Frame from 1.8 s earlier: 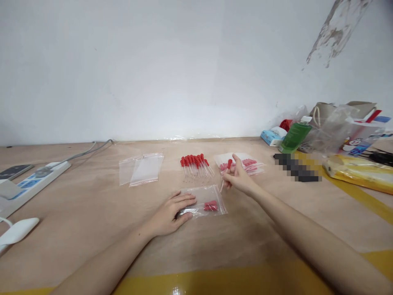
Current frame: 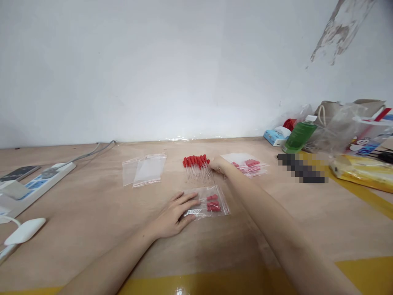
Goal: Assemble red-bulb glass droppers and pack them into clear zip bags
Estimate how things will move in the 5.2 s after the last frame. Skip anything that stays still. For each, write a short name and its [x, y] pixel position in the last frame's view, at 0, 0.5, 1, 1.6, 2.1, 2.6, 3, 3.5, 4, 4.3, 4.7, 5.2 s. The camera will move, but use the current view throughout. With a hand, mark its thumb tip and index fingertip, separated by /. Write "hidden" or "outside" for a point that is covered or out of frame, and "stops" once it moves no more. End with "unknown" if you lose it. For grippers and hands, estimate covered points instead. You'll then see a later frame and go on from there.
red-bulb glass dropper: [211, 170] [238, 177] [217, 193] [206, 197] hidden hidden hidden hidden hidden hidden hidden hidden
red-bulb glass dropper: hidden hidden hidden hidden [207, 168] [221, 167] [240, 183] [219, 195] hidden hidden hidden hidden
right hand: [208, 167]/[207, 166] [236, 173]/[242, 161] [227, 186]/[225, 184] [225, 184]/[225, 183] [205, 167]/[207, 163] [220, 167]/[225, 154] [237, 182]/[246, 174] [223, 197]/[225, 195] [218, 192]/[220, 199] [218, 196]/[215, 197] [218, 196]/[215, 195] [222, 189]/[221, 191]

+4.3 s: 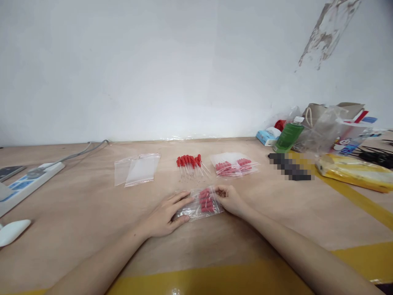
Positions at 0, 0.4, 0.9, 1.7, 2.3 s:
clear zip bag of red-bulb droppers: [200, 203] [200, 204] [201, 203] [227, 167] [232, 164]
right hand: [209, 195]/[207, 196] [210, 194]/[207, 193] [214, 188]/[213, 189] [241, 166]/[240, 166] [251, 163]/[257, 167]

